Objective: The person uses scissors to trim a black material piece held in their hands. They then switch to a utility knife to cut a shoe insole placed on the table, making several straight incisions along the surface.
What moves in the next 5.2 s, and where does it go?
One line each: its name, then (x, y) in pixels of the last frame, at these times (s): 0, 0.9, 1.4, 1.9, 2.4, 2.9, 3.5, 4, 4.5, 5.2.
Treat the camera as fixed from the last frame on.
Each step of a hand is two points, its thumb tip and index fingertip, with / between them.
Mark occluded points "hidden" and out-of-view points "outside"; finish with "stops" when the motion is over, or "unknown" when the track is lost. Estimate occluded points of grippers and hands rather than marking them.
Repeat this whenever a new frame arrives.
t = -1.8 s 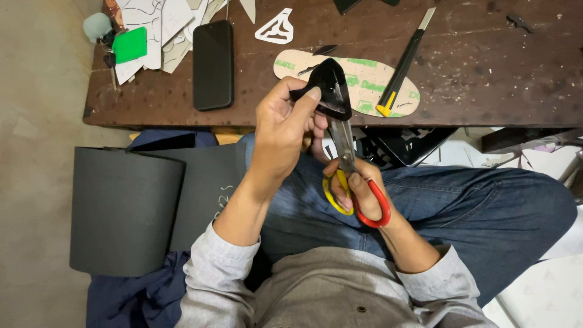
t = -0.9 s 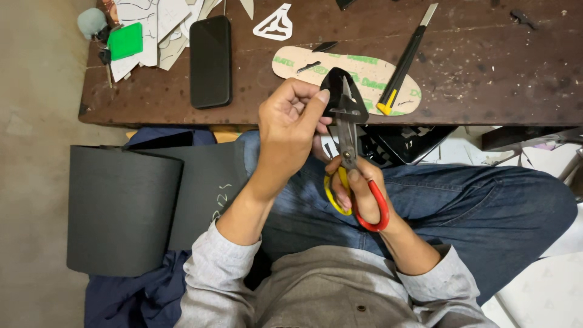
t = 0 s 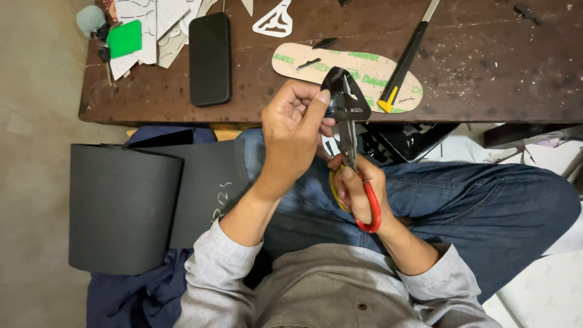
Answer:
black triangular material piece with cutouts: (344, 97) (329, 101) (327, 100) (349, 123) (349, 122) (343, 118) (346, 120) (356, 119) (360, 115) (363, 119)
left hand: (326, 92)/(327, 97) (314, 89)/(315, 90) (315, 90)/(314, 85) (332, 111)/(330, 110) (337, 107)/(333, 102) (329, 98)/(327, 95) (334, 104)/(330, 103) (339, 107)/(334, 105) (344, 106)/(340, 105) (344, 109)/(338, 108)

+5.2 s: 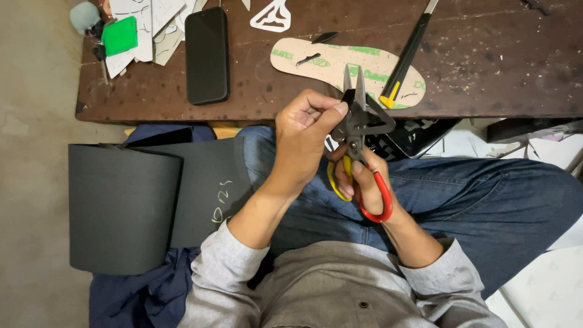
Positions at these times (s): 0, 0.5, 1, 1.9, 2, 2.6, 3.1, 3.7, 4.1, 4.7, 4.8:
scissors with red and yellow handles: (355, 149) (356, 149) (346, 153) (347, 154) (347, 153) (402, 134) (445, 141) (443, 142) (388, 145) (345, 170) (345, 170)
black triangular material piece with cutouts: (363, 117) (369, 111) (347, 91) (346, 94) (346, 93) (368, 148) (386, 176) (382, 178) (357, 132) (340, 106) (339, 106)
left hand: (343, 106)/(338, 106) (350, 110)/(345, 109) (324, 91)/(321, 91) (324, 95)/(321, 95) (324, 94)/(320, 95) (345, 141)/(342, 140) (371, 171)/(369, 167) (372, 164)/(371, 151) (335, 116)/(331, 102) (313, 98)/(307, 91) (315, 98)/(309, 91)
right hand: (356, 164)/(331, 157) (352, 162)/(333, 159) (337, 169)/(325, 160) (337, 167)/(329, 161) (337, 165)/(329, 161) (360, 165)/(370, 136) (382, 160)/(410, 131) (385, 156)/(409, 131) (371, 169)/(357, 150) (344, 191)/(320, 182) (343, 192)/(321, 183)

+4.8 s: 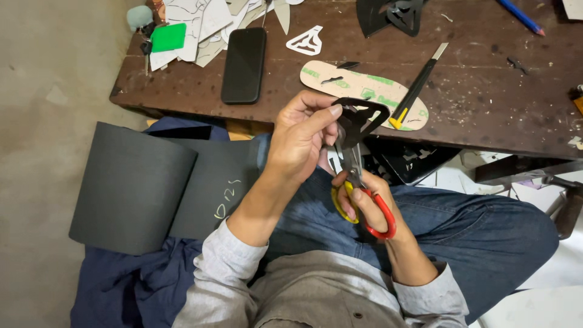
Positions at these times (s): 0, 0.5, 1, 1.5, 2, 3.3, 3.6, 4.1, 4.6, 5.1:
scissors with red and yellow handles: (355, 174) (358, 174) (358, 172) (358, 172) (360, 169) (357, 170) (358, 170) (360, 167) (366, 165) (431, 165)
black triangular material piece with cutouts: (358, 118) (360, 119) (364, 119) (364, 119) (373, 108) (365, 103) (368, 97) (367, 108) (368, 105) (379, 164)
left hand: (339, 109)/(334, 103) (338, 112)/(333, 105) (339, 111)/(340, 107) (338, 112)/(339, 107) (348, 116)/(344, 116) (349, 113)/(343, 112) (349, 113)/(345, 111) (354, 122)/(350, 122) (351, 124)/(347, 124) (362, 176)/(357, 173)
right hand: (352, 192)/(331, 185) (350, 185)/(339, 185) (348, 184)/(340, 180) (348, 181)/(341, 176) (351, 183)/(341, 177) (353, 182)/(338, 179) (351, 180)/(340, 178) (352, 181)/(342, 175) (356, 173)/(346, 171) (404, 171)/(399, 162)

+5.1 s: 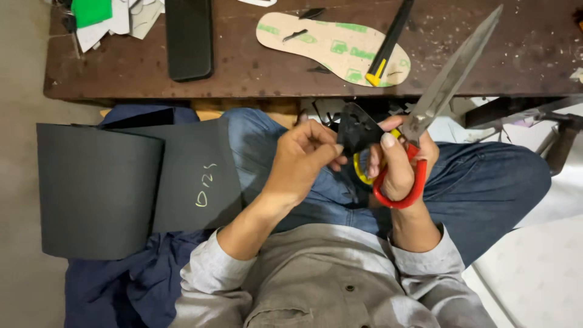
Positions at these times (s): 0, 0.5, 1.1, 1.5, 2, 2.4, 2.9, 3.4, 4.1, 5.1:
scissors with red and yellow handles: (415, 124) (396, 132) (390, 128) (372, 125) (338, 149) (336, 156) (336, 154) (338, 150) stops
black triangular material piece with cutouts: (358, 130) (357, 137) (352, 132) (328, 86) (297, 66) (300, 86) (300, 96) (313, 90) (308, 96) (308, 92)
left hand: (340, 146)/(335, 144) (351, 142)/(349, 147) (349, 137)/(352, 141) (316, 91)/(315, 87) (285, 65)/(289, 54) (293, 84)/(295, 68) (301, 99)/(304, 80) (289, 77)/(289, 72) (289, 80)/(286, 81) (286, 75)/(283, 78)
right hand: (387, 134)/(381, 124) (369, 145)/(368, 136) (365, 143)/(361, 136) (366, 143)/(347, 132) (336, 174)/(323, 160) (340, 181)/(318, 168) (340, 179)/(323, 168) (338, 171)/(325, 159) (328, 169)/(322, 158) (323, 161)/(322, 158)

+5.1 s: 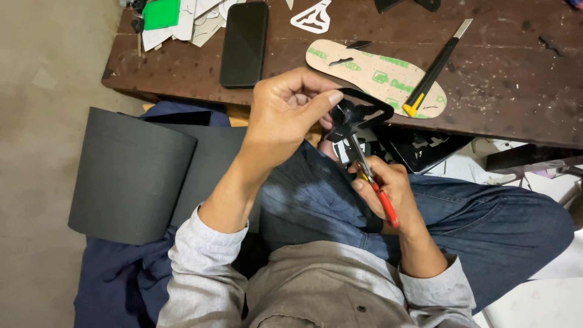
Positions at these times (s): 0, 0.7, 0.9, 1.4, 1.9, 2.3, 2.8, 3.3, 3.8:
black triangular material piece with cutouts: (357, 111) (381, 89) (385, 91) (375, 82) (367, 78) (366, 76) (365, 78) (361, 76) (364, 83)
left hand: (340, 93)/(336, 96) (355, 104)/(350, 103) (358, 105)/(353, 105) (360, 92)/(358, 77) (354, 76)/(348, 85) (354, 74)/(346, 86) (353, 75)/(346, 89) (349, 67)/(343, 74) (352, 79)/(350, 82)
right hand: (352, 178)/(351, 175) (369, 185)/(341, 175) (370, 184)/(341, 177) (368, 185)/(341, 180) (367, 179)/(343, 180) (363, 175)/(343, 179) (358, 175)/(342, 177) (354, 175)/(343, 175) (356, 173)/(341, 171)

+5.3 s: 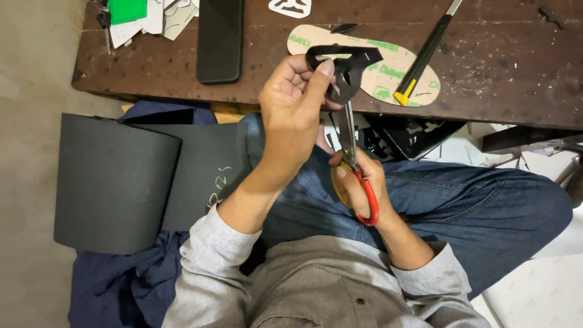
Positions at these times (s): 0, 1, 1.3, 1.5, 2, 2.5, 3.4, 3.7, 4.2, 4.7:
black triangular material piece with cutouts: (346, 67) (338, 65) (338, 70) (338, 73) (350, 78) (356, 79) (347, 71) (348, 72) (348, 67) (352, 71)
left hand: (327, 66)/(327, 68) (320, 61)/(316, 56) (321, 66)/(317, 61) (320, 68)/(317, 66) (334, 77)/(331, 76) (342, 79)/(337, 77) (330, 73)/(325, 72) (331, 73)/(328, 73) (330, 74)/(326, 73) (338, 78)/(332, 80)
right hand: (338, 168)/(333, 165) (339, 172)/(326, 163) (339, 175)/(325, 165) (339, 175)/(325, 166) (343, 171)/(330, 164) (350, 171)/(332, 166) (346, 167)/(332, 164) stops

